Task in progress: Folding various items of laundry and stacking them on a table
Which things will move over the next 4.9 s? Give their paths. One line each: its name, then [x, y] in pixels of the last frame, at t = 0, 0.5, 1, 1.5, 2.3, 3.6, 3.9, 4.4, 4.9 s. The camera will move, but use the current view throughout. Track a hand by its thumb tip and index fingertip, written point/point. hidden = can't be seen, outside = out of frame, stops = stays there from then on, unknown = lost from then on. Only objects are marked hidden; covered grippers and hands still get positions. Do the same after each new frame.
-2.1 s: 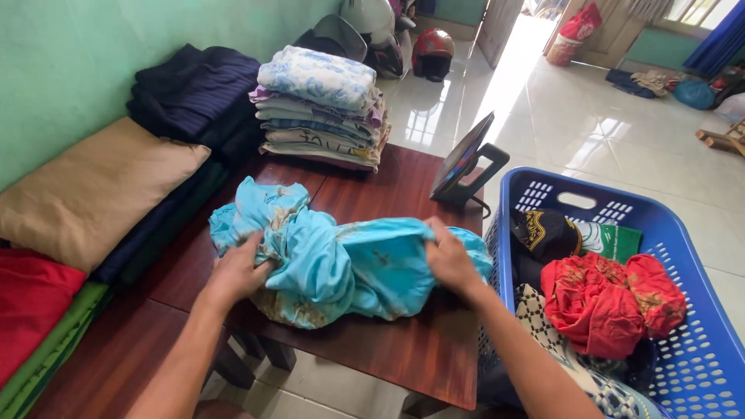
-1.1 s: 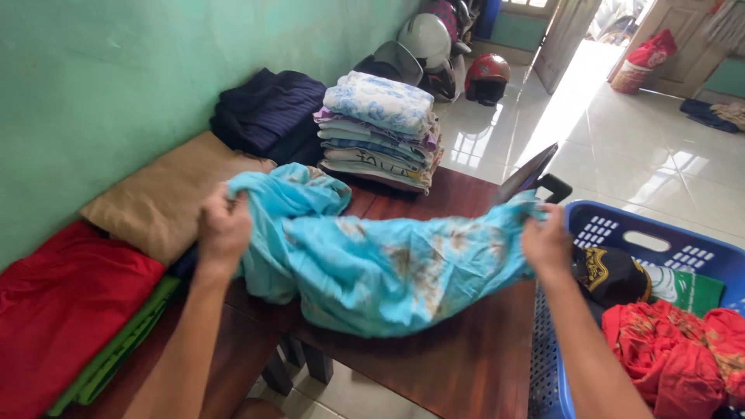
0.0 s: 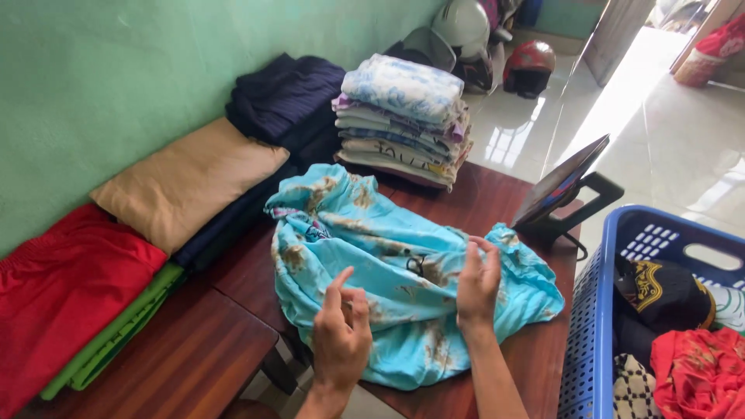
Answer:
turquoise patterned garment: [402, 277] [395, 291] [368, 264] [385, 246] [396, 265] [407, 290] [389, 229] [393, 266] [421, 257]
left hand: [360, 287]/[353, 267] [339, 293]/[319, 263] [254, 195]/[270, 184] [221, 206]/[226, 190] [272, 166]/[280, 157] [334, 316]/[344, 288] [243, 185]/[230, 165] [338, 299]/[345, 284] [249, 190]/[257, 204]
right hand: [472, 247]/[467, 240] [498, 260]/[516, 228] [460, 180]/[454, 175] [558, 213]/[545, 217] [566, 213]/[584, 191] [485, 258]/[489, 256] [464, 188]/[489, 141] [585, 235]/[582, 238] [626, 208]/[631, 201]

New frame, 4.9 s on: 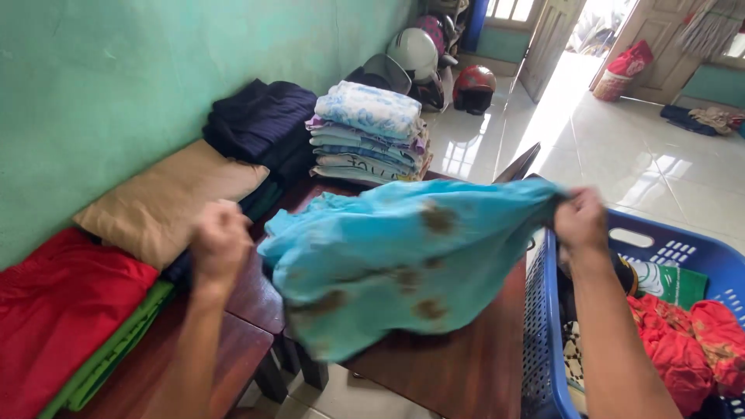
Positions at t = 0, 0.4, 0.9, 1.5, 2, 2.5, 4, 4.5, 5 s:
turquoise patterned garment: [396, 256] [429, 288] [400, 287] [365, 278] [374, 281] [378, 268] [341, 272] [399, 267] [372, 297]
left hand: [234, 205]/[242, 218] [383, 263]/[377, 247] [283, 218]/[279, 221] [246, 252]/[230, 247] [262, 269]/[252, 259] [299, 272]/[279, 248] [224, 250]/[209, 238] [226, 299]/[232, 276] [461, 315]/[442, 271]
right hand: [559, 198]/[562, 192] [482, 265]/[504, 241] [494, 225]/[500, 235] [400, 291]/[409, 258] [426, 285]/[420, 265] [459, 267]/[457, 256] [444, 298]/[460, 265] [616, 212]/[605, 206] [490, 251]/[477, 244]

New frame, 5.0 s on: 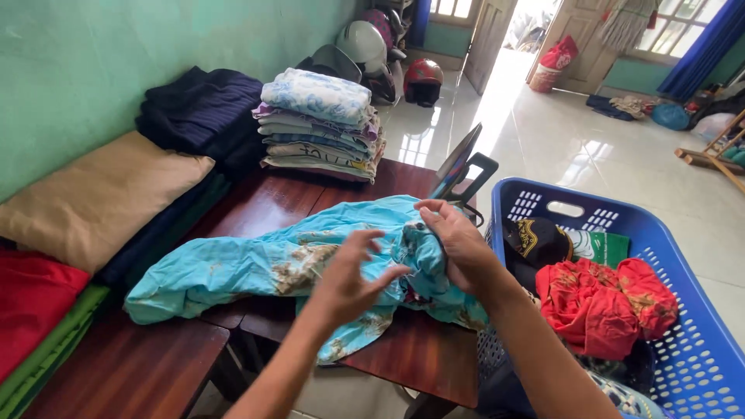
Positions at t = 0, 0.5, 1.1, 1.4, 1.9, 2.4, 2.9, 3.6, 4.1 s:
turquoise patterned garment: [314, 265] [306, 265] [346, 253] [344, 246] [284, 283] [281, 235] [296, 245] [306, 261] [294, 289]
left hand: [403, 272]/[383, 234] [405, 206]/[409, 200] [232, 247]/[229, 232] [219, 287]/[222, 269] [150, 266]/[114, 248] [70, 160]/[28, 167] [22, 207]/[23, 201] [102, 295]/[115, 270] [126, 362]/[132, 354]
right hand: [424, 209]/[414, 206] [420, 250]/[445, 195] [482, 207]/[479, 197] [432, 323]/[434, 286] [448, 305]/[434, 265] [453, 144]/[459, 107] [509, 172]/[498, 158] [471, 231]/[462, 219] [462, 307]/[472, 306]

